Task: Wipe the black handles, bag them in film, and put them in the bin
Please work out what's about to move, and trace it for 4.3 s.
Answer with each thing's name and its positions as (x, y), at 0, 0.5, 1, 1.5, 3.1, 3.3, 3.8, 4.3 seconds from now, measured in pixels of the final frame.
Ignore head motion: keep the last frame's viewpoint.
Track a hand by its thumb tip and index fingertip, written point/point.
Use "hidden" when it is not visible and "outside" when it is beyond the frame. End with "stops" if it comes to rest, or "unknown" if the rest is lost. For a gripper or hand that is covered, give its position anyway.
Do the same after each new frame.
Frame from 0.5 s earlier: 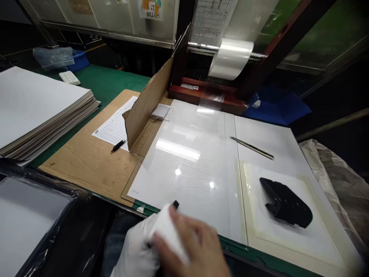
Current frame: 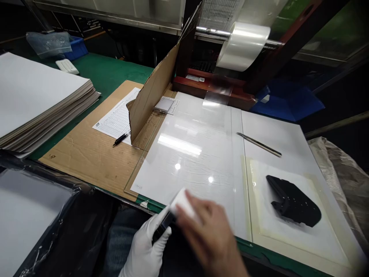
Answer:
white sponge block: (184, 206) (192, 197) (199, 193) (179, 208) (196, 237) (200, 233) (186, 213) (190, 208)
black curved handle: (164, 224) (167, 220) (168, 216) (164, 224) hidden (171, 220) (166, 232) (166, 230)
left hand: (168, 226)/(167, 211) (168, 228)/(171, 209) (169, 219)/(171, 206) (157, 199)/(170, 194) unknown
right hand: (175, 228)/(173, 206) (184, 220)/(175, 208) (194, 209)/(185, 192) (187, 218)/(173, 207) (194, 244)/(184, 218) (195, 234)/(188, 209) (196, 226)/(183, 209) (195, 223)/(184, 205)

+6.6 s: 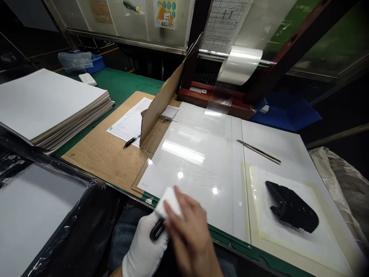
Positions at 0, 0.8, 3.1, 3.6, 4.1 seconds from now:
white sponge block: (168, 204) (177, 151) (170, 138) stops
black curved handle: (158, 229) (150, 218) (192, 173) (159, 182) (211, 177)
clear plastic film tubing: (219, 105) (219, 105) (219, 105) (218, 114) (211, 153)
left hand: (171, 216)/(172, 206) (162, 215)/(161, 195) (206, 175)/(201, 167) (163, 161)/(168, 179) (223, 155)/(207, 167)
right hand: (159, 233)/(158, 212) (181, 154)/(184, 142) unknown

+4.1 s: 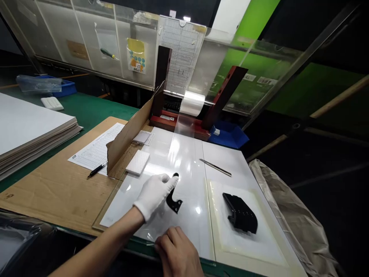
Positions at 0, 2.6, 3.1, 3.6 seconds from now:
black curved handle: (171, 197) (174, 189) stops
clear plastic film tubing: (176, 173) (177, 162) (179, 161) (179, 159)
left hand: (179, 175)/(168, 188) (178, 204)/(182, 194) (178, 200)/(181, 188) (178, 198)/(183, 186)

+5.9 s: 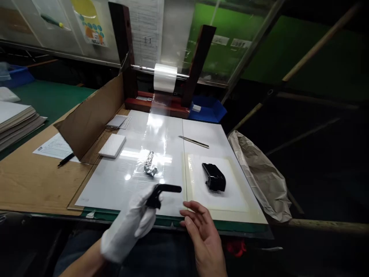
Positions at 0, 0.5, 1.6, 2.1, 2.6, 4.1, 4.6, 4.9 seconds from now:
white sponge block: (112, 145) (112, 145) (131, 209) (115, 229) (128, 213) (115, 218) (130, 212) (147, 202)
black curved handle: (162, 192) (102, 213) hidden (128, 202) (112, 232) (105, 242) (113, 230) (125, 213)
left hand: (157, 184)/(164, 205) (82, 214)/(88, 239) unknown
right hand: (189, 212)/(193, 201) (122, 200)/(129, 209) (128, 214)/(117, 197) (124, 220)/(117, 206) (123, 223)/(114, 212) (121, 222)/(110, 211) (135, 214)/(127, 201) (140, 214)/(134, 199)

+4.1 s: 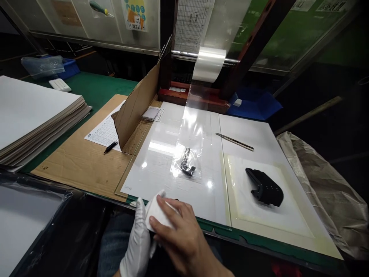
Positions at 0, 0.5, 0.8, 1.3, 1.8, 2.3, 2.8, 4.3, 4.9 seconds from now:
white sponge block: (158, 214) (170, 209) (185, 202) (186, 209) (186, 219) (179, 206) (179, 203) (151, 229) (148, 212)
black curved handle: (152, 237) (159, 227) (168, 211) (157, 225) (165, 214) (164, 226) (161, 224) hidden hidden
left hand: (144, 199)/(159, 195) (155, 199)/(166, 196) (158, 202)/(165, 199) (156, 207)/(164, 202) (158, 199)/(166, 198) (169, 203)/(178, 216) (167, 210)/(178, 226) (170, 226)/(172, 207) unknown
right hand: (169, 223)/(159, 210) (179, 216)/(172, 201) (184, 216)/(179, 199) unknown

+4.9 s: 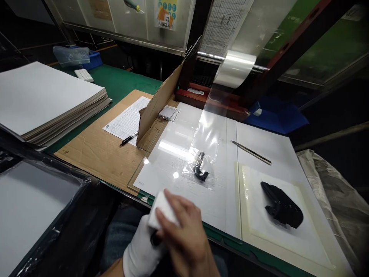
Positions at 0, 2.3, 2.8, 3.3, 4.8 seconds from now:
white sponge block: (161, 211) (174, 150) stops
black curved handle: hidden hidden (300, 243) (232, 219) (203, 155)
right hand: (174, 228)/(164, 210) (272, 250)/(270, 246) unknown

